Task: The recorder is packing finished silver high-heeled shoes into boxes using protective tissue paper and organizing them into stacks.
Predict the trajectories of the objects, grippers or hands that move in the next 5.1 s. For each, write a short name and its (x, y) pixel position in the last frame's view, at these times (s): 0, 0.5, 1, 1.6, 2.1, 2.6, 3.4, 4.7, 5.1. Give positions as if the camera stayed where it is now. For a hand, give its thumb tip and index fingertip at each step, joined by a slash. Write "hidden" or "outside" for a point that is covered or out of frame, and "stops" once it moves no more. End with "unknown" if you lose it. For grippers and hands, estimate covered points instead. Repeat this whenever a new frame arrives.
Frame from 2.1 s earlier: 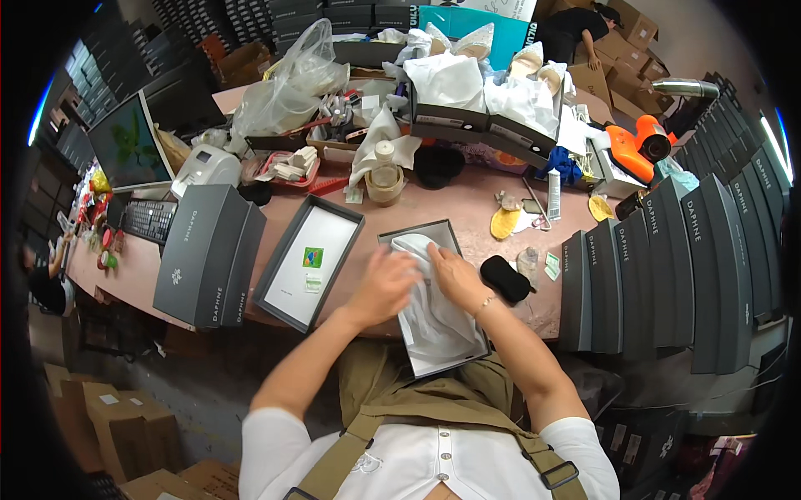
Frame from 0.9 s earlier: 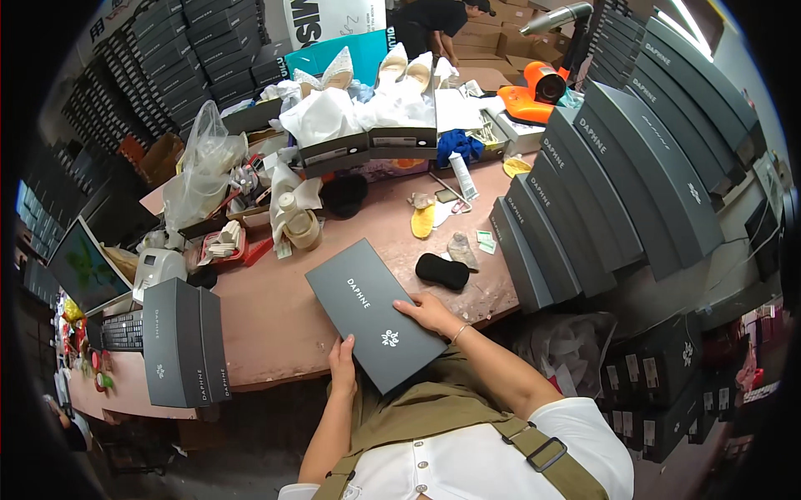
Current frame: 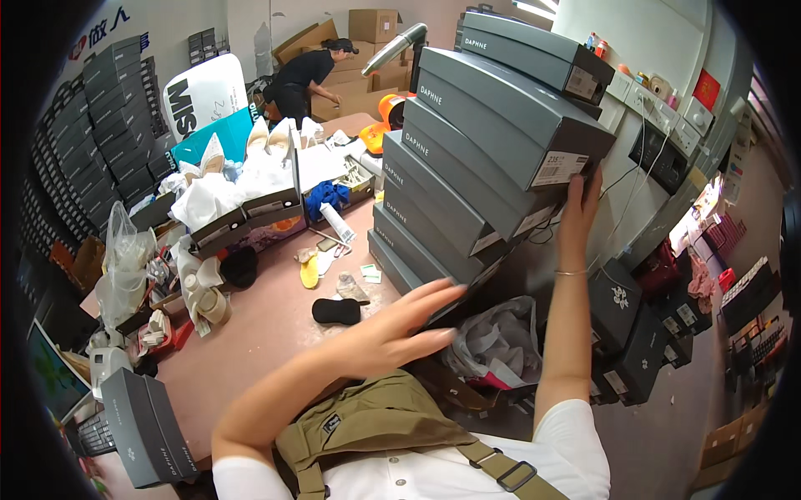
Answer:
gray shoebox base: (507, 137) (475, 126) stops
gray DAPHNE shoebox lid: (513, 100) (488, 105) stops
gray shoebox base: (148, 427) (155, 431) (188, 422) (294, 371) (281, 372) (281, 359) stops
gray DAPHNE shoebox lid: (125, 429) (133, 432) (176, 420) (289, 352) (229, 416) stops
silver high-heeled shoe: hidden hidden hidden hidden hidden hidden hidden (249, 331) (306, 301)
white fabric shoe bag: hidden hidden hidden hidden (276, 355) (295, 353) (283, 353) (271, 379) (184, 372)
left hand: (441, 332)/(449, 285) (132, 451)/(120, 460) (189, 452)/(186, 446) (275, 389)/(272, 380) (240, 422)/(224, 408) (310, 369)/(292, 348) (291, 372)/(283, 365) (262, 407)/(255, 385) (161, 405)/(161, 405)
right hand: (585, 173)/(594, 159) (459, 305)/(452, 297) (305, 387)/(295, 380) (336, 330)/(330, 339) (317, 362)/(307, 348) (306, 336)/(305, 332) (270, 328)/(270, 324) (299, 359)/(285, 334) (334, 307)/(339, 287)

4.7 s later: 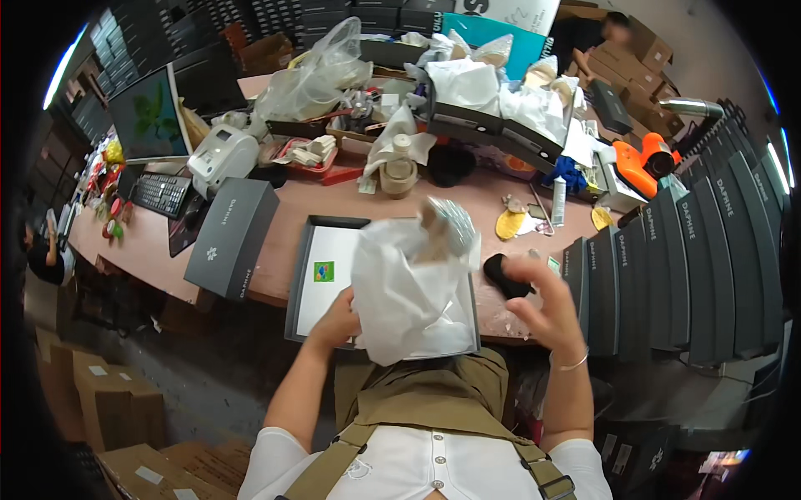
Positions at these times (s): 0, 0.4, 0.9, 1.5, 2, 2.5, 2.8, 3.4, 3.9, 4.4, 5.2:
silver high-heeled shoe: (438, 237) (515, 258) (397, 305) (448, 334) (447, 327) (491, 357) (475, 310) (467, 268) (422, 289) (359, 286) (403, 293)
white fabric shoe bag: (407, 287) (317, 211) (339, 236) (339, 236) (339, 236) (339, 236) (339, 236) (449, 222) (450, 226) (414, 273) (447, 299)
crumpled white tissue wrap: hidden (487, 213) (391, 242) (438, 285) (451, 275) (501, 298) (580, 418) (557, 416) hidden hidden hidden
left hand: (388, 313)/(394, 285) (271, 228)/(270, 227) (374, 269)/(408, 267) (428, 318)/(447, 325) (433, 323)/(448, 332) (448, 344)/(458, 361) (435, 294)/(443, 308) (438, 262)/(451, 274) (403, 288)/(421, 294) (353, 290)/(369, 284) (414, 324)/(400, 287)
right hand: (488, 316)/(493, 282) (536, 288)/(549, 273) (444, 352)/(432, 326) (445, 314)/(437, 302) (509, 277)/(508, 257) (535, 308)/(531, 301) (599, 432)/(598, 431) (552, 418)/(553, 416) (469, 254)/(467, 235) (385, 290)/(378, 278) (379, 281)/(386, 271)

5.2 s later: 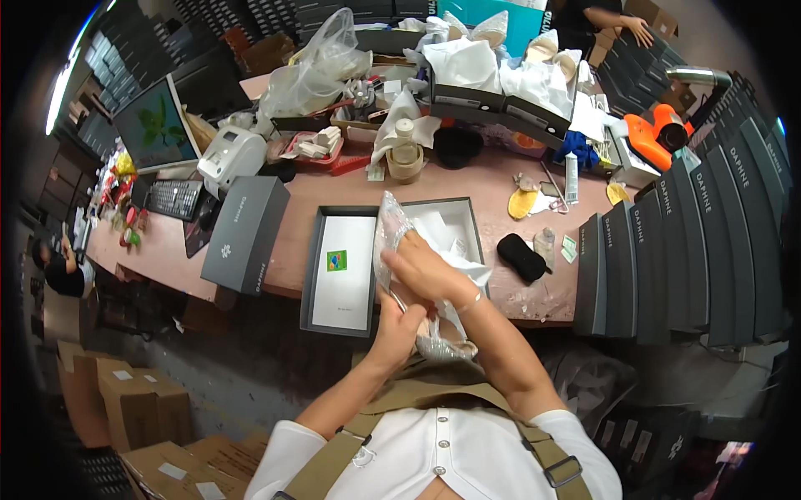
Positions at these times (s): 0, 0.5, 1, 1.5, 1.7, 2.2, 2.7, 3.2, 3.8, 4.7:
silver high-heeled shoe: (407, 278) (381, 300) (358, 245) stops
silver high-heeled shoe: hidden hidden hidden (426, 249) (418, 253) (410, 271) (424, 278) (537, 257) (430, 274) (435, 314)
white fabric shoe bag: (457, 281) (425, 308) (374, 250) stops
white fabric shoe bag: (436, 235) (436, 235) (429, 267) (426, 248) (417, 262) (399, 267) (394, 288) (458, 240) stops
long white tissue sheet: hidden hidden hidden hidden hidden hidden hidden hidden (421, 219) (415, 266)
left hand: (424, 309)/(409, 272) (374, 310)/(390, 290) (356, 246)/(342, 226) (417, 283)/(403, 255) (389, 275)/(394, 258) (381, 257)/(374, 234) (331, 254)/(360, 238) (376, 258)/(383, 245) (408, 258)/(446, 264) (426, 290)/(458, 303)
right hand: (385, 267)/(393, 257) (413, 316)/(409, 290) (435, 314)/(447, 294) (442, 292)/(438, 271) (452, 278)/(453, 258) (442, 301)/(430, 283) (483, 276)/(483, 256) (563, 274)/(562, 264) (459, 332)/(460, 297) (453, 280)/(445, 259)

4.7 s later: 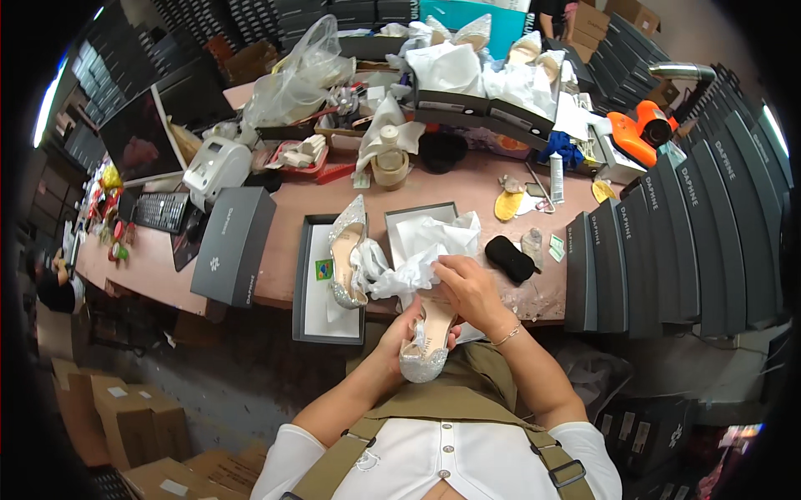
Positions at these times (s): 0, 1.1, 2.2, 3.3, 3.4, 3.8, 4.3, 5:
silver high-heeled shoe: (347, 252) (347, 252) (347, 252) (400, 307) (400, 309) (389, 319) (382, 320) (382, 316)
silver high-heeled shoe: (428, 319) (419, 305) (429, 331) (467, 290) (467, 293) (461, 301) (466, 301) (457, 301)
long white tissue sheet: (407, 272) hidden (446, 265) stops
left hand: (419, 296)/(450, 307) (385, 298)/(423, 280) (378, 277)/(392, 264) (387, 319)/(397, 311) (387, 322)/(396, 315) (376, 328)/(385, 319) (367, 330)/(374, 316) (367, 320)/(386, 328)
right hand: (445, 285)/(436, 265) (389, 294)/(403, 277) (453, 356)/(445, 340) (467, 337)/(480, 298) (466, 341)/(479, 302) (465, 343)/(473, 305) (468, 340)/(479, 302) (472, 331)/(455, 323)

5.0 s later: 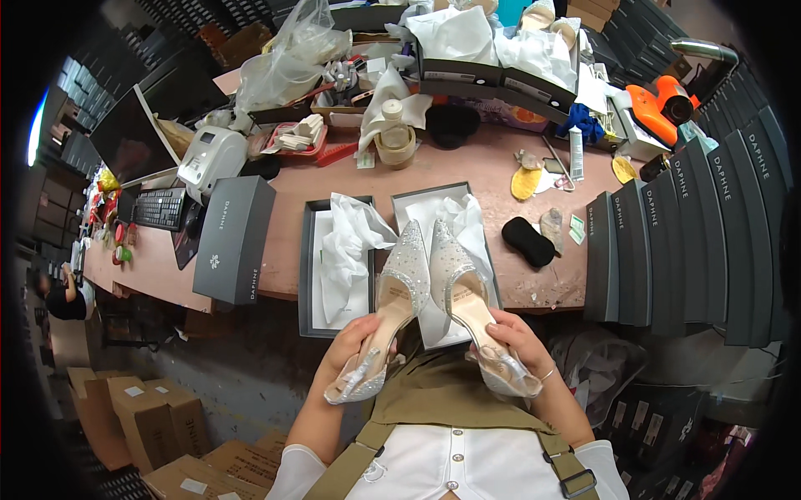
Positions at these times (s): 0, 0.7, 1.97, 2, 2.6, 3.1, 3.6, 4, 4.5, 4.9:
silver high-heeled shoe: (389, 315) (405, 303) (376, 288) (381, 288) (315, 239) stops
silver high-heeled shoe: (473, 312) (464, 296) (465, 275) (463, 275) (497, 221) (421, 255) stops
long white tissue sheet: (461, 277) (461, 277) (461, 277) (461, 277) (461, 277) (373, 222) (402, 267) (425, 296) (427, 280) (381, 250)
left hand: (374, 316)/(395, 323) (414, 313)/(443, 309) (373, 302)/(391, 286) (377, 304)/(392, 287) (415, 272)/(401, 239) (342, 237)/(343, 228) (302, 256)/(303, 249) (345, 277)/(342, 226) (392, 263)/(406, 259) (315, 253)/(329, 239)
right hand: (487, 327)/(469, 317) (479, 302)/(457, 308) (473, 312)/(493, 260) (472, 311)/(494, 259) (521, 246)/(522, 218) (456, 273)/(466, 227) (515, 259)/(504, 269) (449, 298)/(445, 274) (490, 267)/(484, 260) (602, 189)/(604, 187)

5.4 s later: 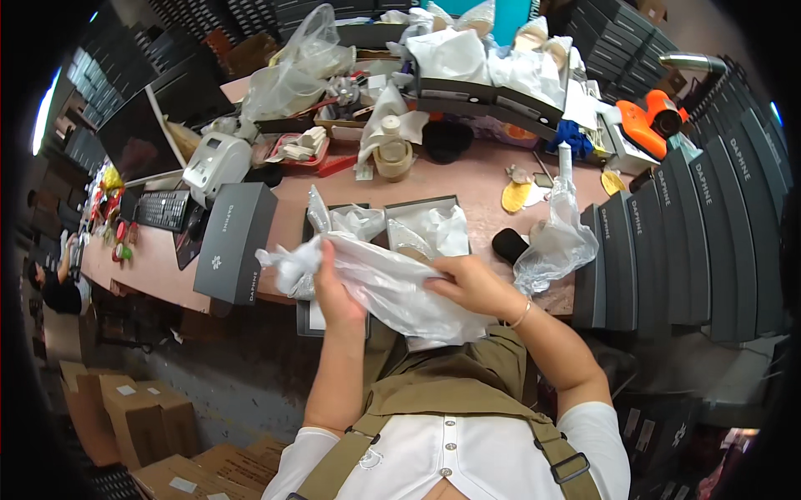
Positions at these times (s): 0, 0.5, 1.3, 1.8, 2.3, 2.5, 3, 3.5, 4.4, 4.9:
long white tissue sheet: (382, 285) (397, 306) (424, 308) (393, 266) (411, 288) (423, 300) (402, 304) (408, 303) (364, 269) (412, 297)
translucent plastic wrap: (557, 240) (557, 240) (557, 240) (557, 240) (557, 240) (573, 313) (524, 338) (513, 327) (496, 295) hidden
left hand: (329, 245)/(339, 238) (290, 274)/(287, 269) (311, 264)/(323, 267) (417, 286)/(407, 263) (374, 260)/(372, 245) (370, 256)/(371, 241) (324, 258)/(334, 244) (356, 262)/(359, 244) (363, 276)/(357, 255) (321, 257)/(324, 247)
right hand: (432, 292)/(436, 281) (505, 302)/(513, 296) (519, 324)/(523, 283) (436, 294)/(442, 292) (500, 315)/(520, 281) (559, 323)/(580, 297) (508, 347)/(517, 333) (476, 336)/(477, 332) (448, 335)/(448, 309) (491, 328)/(494, 314)

